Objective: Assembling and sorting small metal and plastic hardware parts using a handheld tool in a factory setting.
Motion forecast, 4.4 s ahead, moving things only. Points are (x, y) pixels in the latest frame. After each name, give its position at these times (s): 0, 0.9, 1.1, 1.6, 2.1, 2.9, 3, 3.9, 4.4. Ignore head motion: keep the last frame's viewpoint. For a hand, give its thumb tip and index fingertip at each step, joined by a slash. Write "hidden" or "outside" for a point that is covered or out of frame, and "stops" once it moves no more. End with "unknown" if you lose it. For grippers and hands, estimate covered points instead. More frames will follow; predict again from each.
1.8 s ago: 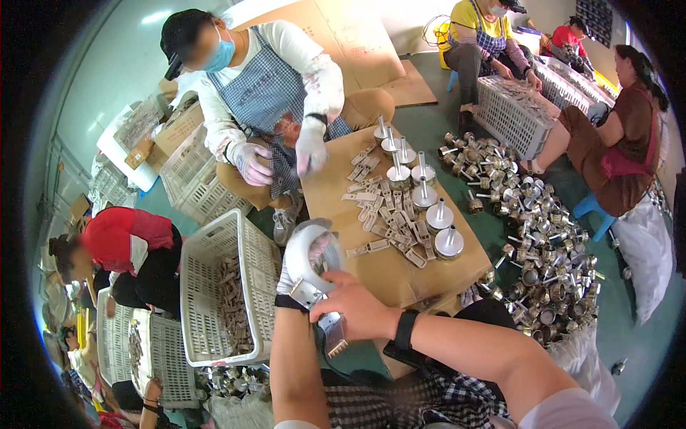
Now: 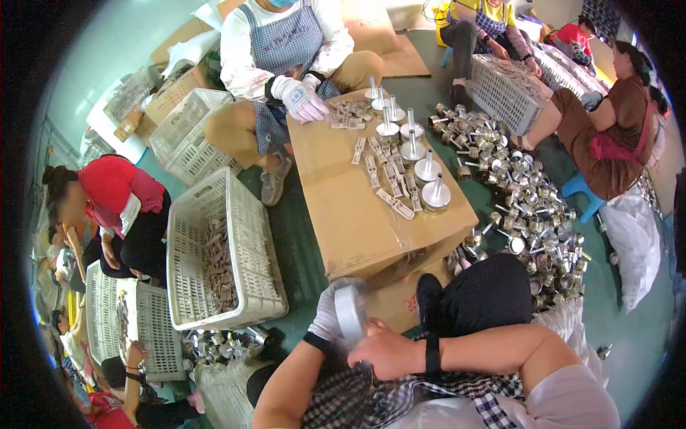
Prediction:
white tape roll: (349, 314) (344, 310) (346, 312) (352, 315) (352, 312) (343, 296) stops
left hand: (354, 294)/(357, 286) (338, 288)/(342, 282) (348, 293)/(348, 283) (344, 290)/(353, 287) (344, 286)/(353, 285) (340, 288)/(348, 285) (342, 290)/(350, 286) (339, 287)/(347, 281) (343, 292)/(346, 281)
right hand: (374, 365)/(356, 365) (373, 366)/(354, 365) (376, 366)/(356, 367) (379, 372)/(363, 372) (377, 365)/(364, 364) (349, 338)/(345, 334) stops

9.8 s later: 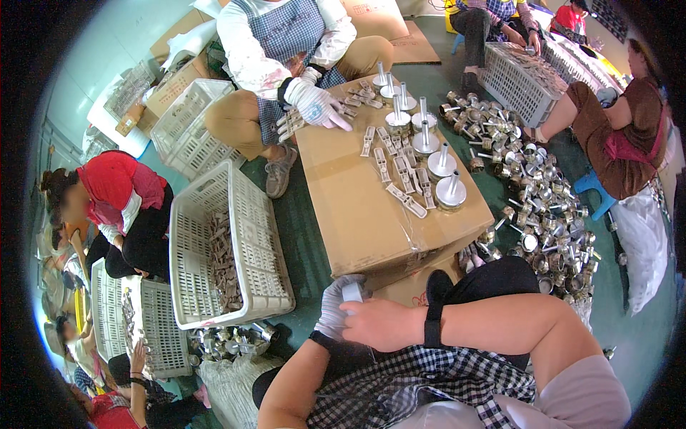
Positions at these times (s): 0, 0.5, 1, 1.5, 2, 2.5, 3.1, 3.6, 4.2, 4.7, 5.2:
white tape roll: (353, 295) (352, 295) (352, 294) (353, 294) (353, 295) (353, 295) (351, 295) (350, 292) (354, 296) (373, 293) (373, 289)
metal tape cutter: hidden hidden hidden hidden hidden hidden hidden (349, 330) (356, 324) (424, 223) (396, 235)
left hand: (349, 285)/(358, 282) (351, 287)/(357, 282) (353, 287)/(359, 282) (353, 285)/(359, 282) (351, 283)/(358, 282) (351, 284)/(358, 283) (349, 284)/(358, 284) (346, 281)/(358, 278) (347, 270)/(360, 264) (367, 269)/(373, 263) (367, 270)/(373, 262)

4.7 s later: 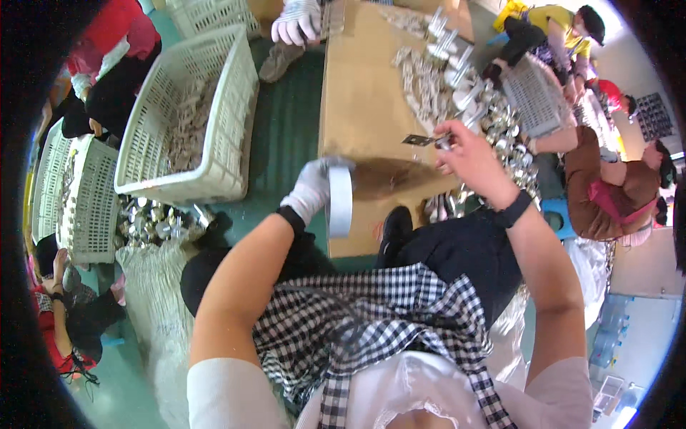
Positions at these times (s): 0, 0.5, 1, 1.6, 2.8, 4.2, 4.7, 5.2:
white tape roll: (340, 201) (342, 196) (329, 192) (325, 184) (299, 177) (328, 202) (328, 205) (333, 201)
metal tape cutter: (431, 140) (402, 140) stops
left hand: (343, 173)/(350, 169) (344, 173)/(352, 167) (334, 160)/(337, 154) (319, 152)/(328, 156) (295, 140)/(304, 149) (329, 171)/(335, 172) stops
right hand: (442, 157)/(437, 138) (419, 156)/(422, 129) outside outside outside outside outside (547, 374)/(551, 341)

